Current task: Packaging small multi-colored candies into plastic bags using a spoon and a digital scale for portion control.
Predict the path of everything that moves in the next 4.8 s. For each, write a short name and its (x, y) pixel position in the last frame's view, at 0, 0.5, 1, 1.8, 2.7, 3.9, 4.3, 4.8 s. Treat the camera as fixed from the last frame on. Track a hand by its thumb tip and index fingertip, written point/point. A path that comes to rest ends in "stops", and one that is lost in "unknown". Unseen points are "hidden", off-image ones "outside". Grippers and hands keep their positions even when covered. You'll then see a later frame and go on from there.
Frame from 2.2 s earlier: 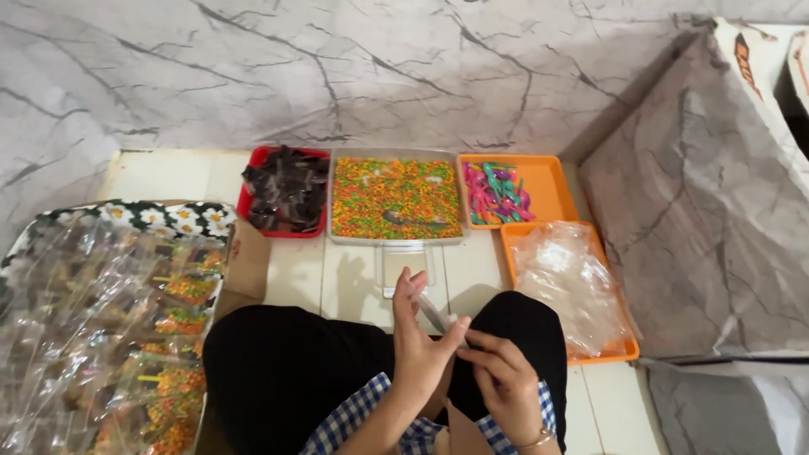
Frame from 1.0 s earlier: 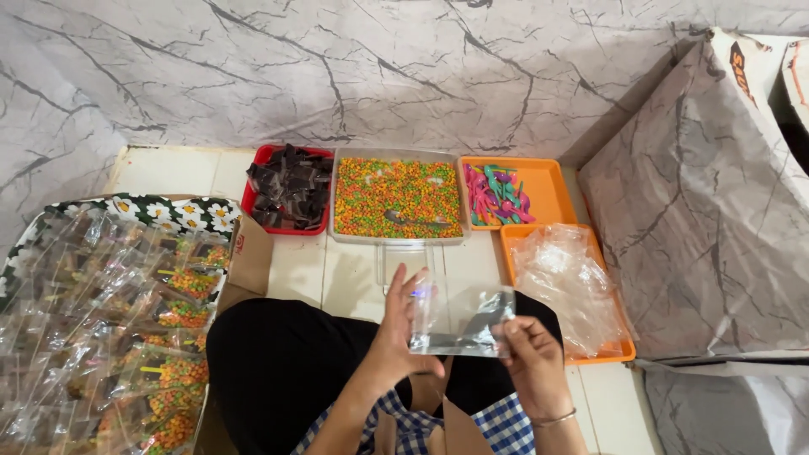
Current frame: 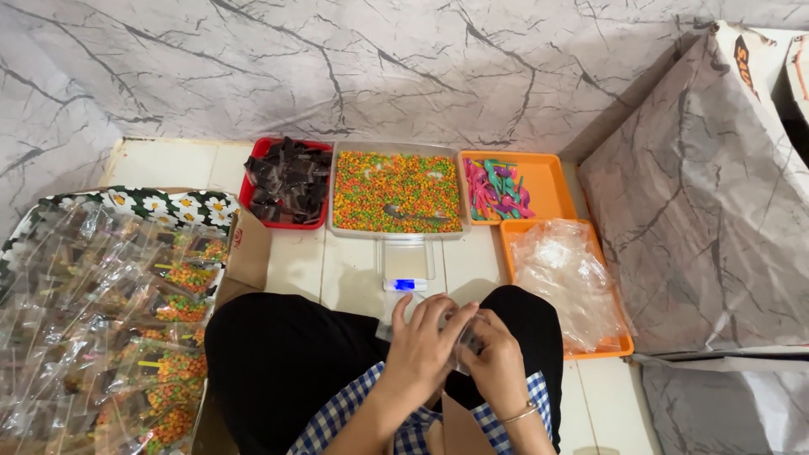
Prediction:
clear plastic bag: (436, 329) (475, 314) (480, 299) (471, 249) (473, 235) (341, 211) (343, 199) (334, 201)
metal spoon: (410, 215) (410, 215) (410, 215) (410, 215) (410, 215) (411, 222) (445, 199) (393, 230)
small pink plastic spoon: hidden hidden hidden hidden (511, 209) (341, 210) (345, 197) (332, 201)
left hand: (451, 348)/(471, 301) (420, 336)/(431, 268) (486, 322)/(497, 260) (480, 265)/(480, 233) (487, 247)/(481, 216) (361, 223)/(332, 190) (366, 212)/(340, 182) (355, 214)/(331, 183)
right hand: (453, 350)/(457, 330) (493, 332)/(495, 319) (490, 295)/(484, 292) (480, 246)/(476, 240) (530, 217)/(532, 214) (437, 238)/(438, 235) (470, 225)/(469, 222) (424, 248)/(421, 246)

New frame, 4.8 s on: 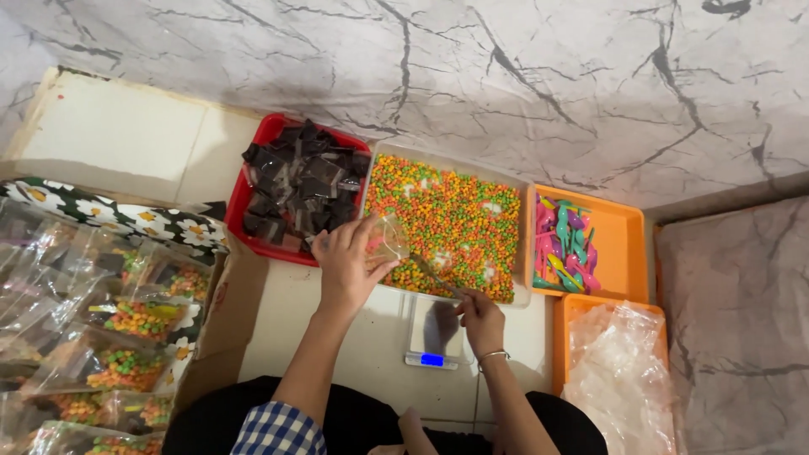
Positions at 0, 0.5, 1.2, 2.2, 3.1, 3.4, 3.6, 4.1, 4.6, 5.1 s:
clear plastic bag: (377, 241) (363, 243) (376, 251) (365, 226) (378, 237) (374, 246) (381, 246) (391, 240) (369, 225) (379, 229)
metal spoon: (437, 277) (418, 284) (461, 262) (447, 238) (432, 266) (471, 253) (466, 244) (431, 240) (450, 282) (414, 273)
small pink plastic spoon: (374, 240) hidden hidden (368, 221) hidden hidden hidden hidden (370, 221) (380, 225)
left hand: (402, 264)/(378, 216) (389, 264)/(382, 227) (398, 278)/(400, 234) (384, 238)/(355, 201) (401, 256)/(386, 212) (397, 264)/(394, 227) (406, 268)/(397, 226) (413, 261)/(382, 208) (388, 236)/(356, 204) (399, 245)/(369, 201)
right hand: (467, 301)/(462, 294) (435, 288)/(429, 289) (496, 270)/(490, 270) (490, 252)/(481, 254) (463, 258)/(459, 262) (519, 255)/(516, 258) (517, 244)/(509, 245) (465, 250)/(457, 249) (485, 284)/(474, 287) (440, 274)/(433, 272)

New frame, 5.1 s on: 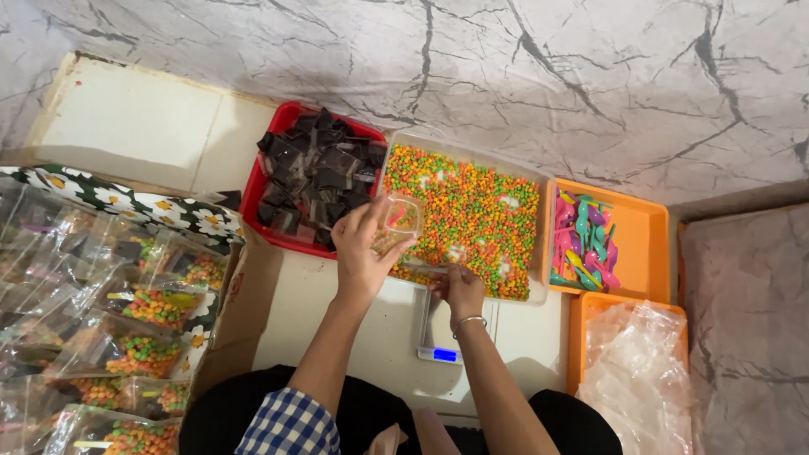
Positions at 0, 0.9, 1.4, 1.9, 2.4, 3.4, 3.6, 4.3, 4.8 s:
clear plastic bag: (396, 222) (413, 243) (404, 236) (387, 226) (387, 223) (406, 237) (401, 231) stops
metal spoon: (427, 268) (471, 240) (448, 240) (468, 254) (424, 266) (476, 242) (478, 250) (452, 257) (448, 264)
left hand: (416, 240)/(386, 194) (429, 268)/(411, 215) (427, 256)/(388, 197) (405, 234)/(375, 199) (410, 236)/(366, 191) (423, 255)/(394, 200) (418, 247)/(386, 196) (411, 246)/(388, 198) (413, 246)/(392, 199)
right hand: (454, 269)/(446, 267) (528, 244)/(510, 241) (486, 265)/(474, 253) (506, 270)/(493, 263) (455, 270)/(443, 267) (534, 276)/(520, 261) (521, 276)/(508, 265) (486, 271)/(476, 266) (490, 275)/(477, 270)

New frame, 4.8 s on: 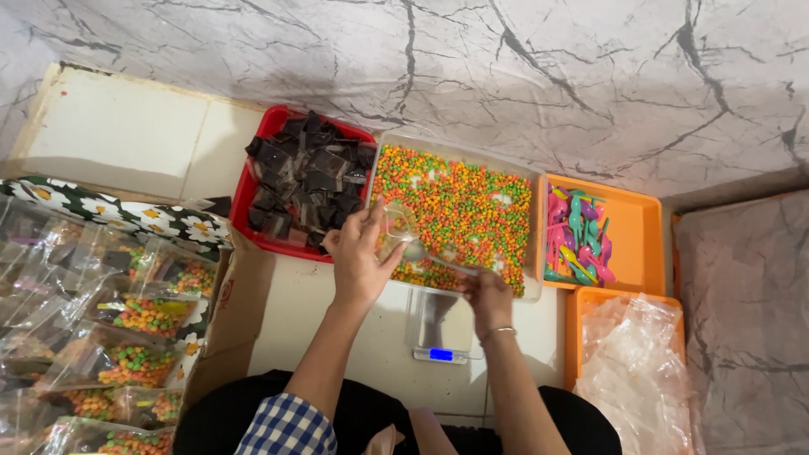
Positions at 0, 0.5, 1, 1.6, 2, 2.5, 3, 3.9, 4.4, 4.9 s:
clear plastic bag: (394, 230) (398, 231) (398, 234) (433, 289) (457, 347) (473, 408) (446, 324) stops
metal spoon: (442, 262) (457, 231) (473, 262) (467, 240) stops
small pink plastic spoon: hidden hidden hidden hidden (471, 325) (459, 388) hidden hidden hidden hidden
left hand: (405, 245)/(382, 198) (416, 249)/(383, 197) (423, 252)/(382, 197) (470, 315)/(419, 254) (444, 359)/(440, 346) (481, 423)/(470, 391) (409, 326)/(411, 323) (370, 312)/(378, 310) (411, 322)/(401, 311) (418, 325)/(416, 321)
right hand: (485, 271)/(472, 267) (518, 257)/(501, 245) (510, 282)/(508, 275) (446, 327)/(444, 305) (483, 362)/(473, 342) (496, 401)/(486, 386) (605, 427)/(596, 409) (594, 423)/(587, 407) (591, 421)/(585, 405) (590, 419)/(582, 402)

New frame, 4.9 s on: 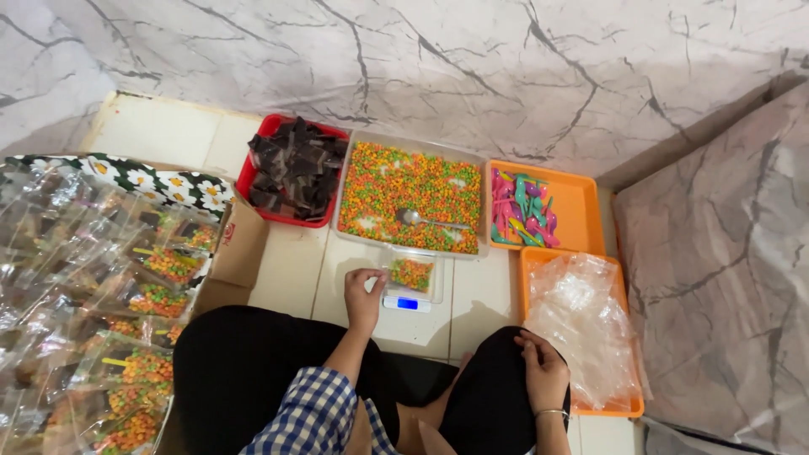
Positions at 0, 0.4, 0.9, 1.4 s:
clear plastic bag: (406, 273) (387, 271) (318, 266) (302, 235)
left hand: (385, 279)/(383, 277) (378, 282)/(379, 275) (345, 285)/(300, 229) (321, 249)/(285, 217)
right hand: (529, 346)/(524, 334) (436, 306)/(432, 284) (332, 257)/(323, 261) (338, 216)/(339, 198)

